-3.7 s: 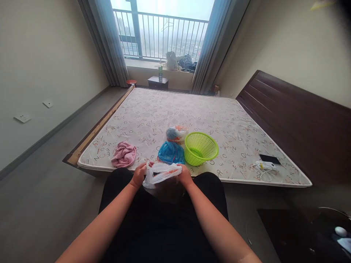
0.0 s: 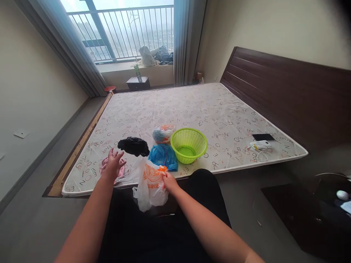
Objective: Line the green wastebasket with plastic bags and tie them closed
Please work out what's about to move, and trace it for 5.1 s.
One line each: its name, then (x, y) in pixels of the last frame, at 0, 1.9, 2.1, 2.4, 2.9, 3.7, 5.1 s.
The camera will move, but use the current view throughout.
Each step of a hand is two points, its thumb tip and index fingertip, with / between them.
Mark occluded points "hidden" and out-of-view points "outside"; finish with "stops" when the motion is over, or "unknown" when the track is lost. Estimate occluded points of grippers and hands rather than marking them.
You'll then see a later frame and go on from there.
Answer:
white plastic bag with orange print: (151, 185) hidden (138, 151) (138, 149) (134, 149) stops
black cloth bundle: (134, 146) (142, 131) stops
blue plastic trash bag: (163, 156) (163, 156) (163, 156) (163, 156) (163, 156) (155, 173) (165, 180)
right hand: (160, 173)/(160, 176) (159, 180)/(163, 173) (158, 180)/(161, 175) (156, 183)/(158, 178) (163, 176)/(162, 172) (162, 197)/(157, 190) (183, 161)/(187, 168)

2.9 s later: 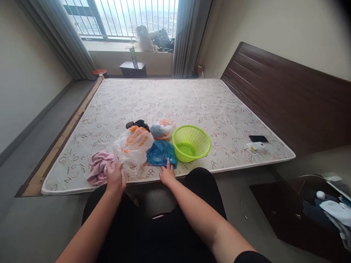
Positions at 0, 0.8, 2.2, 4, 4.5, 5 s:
blue plastic trash bag: (162, 153) (155, 176) (166, 183) (174, 163) (163, 164) (163, 172)
green wastebasket: (191, 143) (191, 143) (191, 143) (152, 164) (161, 162) (161, 162)
left hand: (124, 162)/(115, 159) (147, 179)/(155, 178) (142, 189)/(148, 178) (161, 161)/(162, 159) (136, 161)/(135, 160) (140, 169)/(142, 166)
right hand: (161, 175)/(160, 170) (165, 201)/(159, 193) (190, 163)/(193, 170) (185, 163)/(183, 164) (188, 160)/(187, 160) (190, 165)/(187, 161)

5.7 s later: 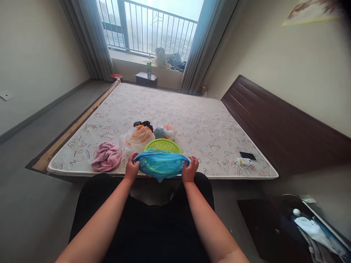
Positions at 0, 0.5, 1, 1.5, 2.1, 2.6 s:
blue plastic trash bag: (161, 164) (161, 162) (163, 162) (158, 165) (157, 168) (155, 173)
green wastebasket: (162, 155) (162, 157) (162, 164) (159, 168) (157, 170) (156, 173)
left hand: (139, 160)/(138, 155) (151, 166)/(154, 164) (151, 175)/(156, 164) (149, 162)/(149, 155) (151, 153)/(148, 149) (146, 154)/(144, 149)
right hand: (187, 161)/(187, 158) (167, 166)/(166, 166) (173, 154)/(175, 150) (171, 157)/(170, 152) (167, 157)/(167, 151) (171, 159)/(171, 151)

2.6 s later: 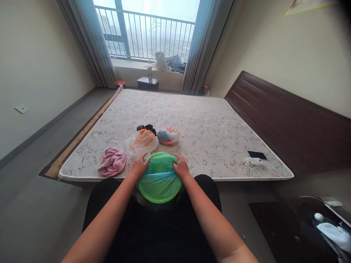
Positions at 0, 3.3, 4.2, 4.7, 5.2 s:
blue plastic trash bag: (160, 178) (165, 173) (166, 168) stops
green wastebasket: (160, 178) (161, 171) (163, 165) stops
left hand: (149, 158)/(147, 153) (150, 167)/(157, 159) (150, 163)/(153, 155) (149, 166)/(155, 158) (150, 165)/(156, 159)
right hand: (175, 163)/(174, 155) (179, 172)/(177, 170) (193, 158)/(192, 157) (175, 138)/(178, 139) (181, 139)/(179, 138)

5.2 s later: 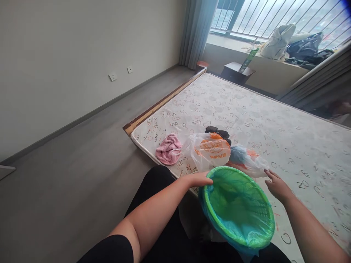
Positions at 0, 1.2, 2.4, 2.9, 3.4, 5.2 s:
blue plastic trash bag: (237, 210) (219, 207) (235, 224) (234, 220) (235, 215) (246, 229)
green wastebasket: (239, 207) (222, 201) (236, 219) (236, 216) (237, 210) (251, 222)
small filled plastic bag: (247, 160) outside (231, 218) (238, 219) (244, 219) outside
left hand: (211, 186)/(221, 181) (212, 188)/(221, 184) (215, 192)/(224, 189) (217, 188)/(223, 184) (217, 181)/(213, 183) (225, 251)/(252, 235)
right hand: (269, 175)/(262, 171) outside (219, 192)/(222, 199) unknown

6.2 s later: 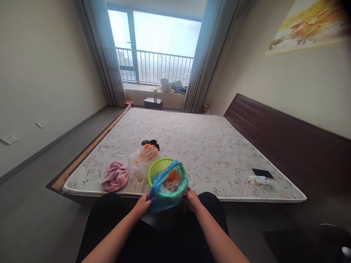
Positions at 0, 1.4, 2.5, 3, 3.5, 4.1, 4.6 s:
left hand: (155, 198)/(156, 197) (149, 193)/(147, 191) (153, 195)/(147, 194) (153, 192)/(149, 193) (152, 191)/(149, 190) (153, 193)/(152, 192) (151, 190)/(153, 192)
right hand: (180, 188)/(181, 187) (185, 186)/(186, 181) stops

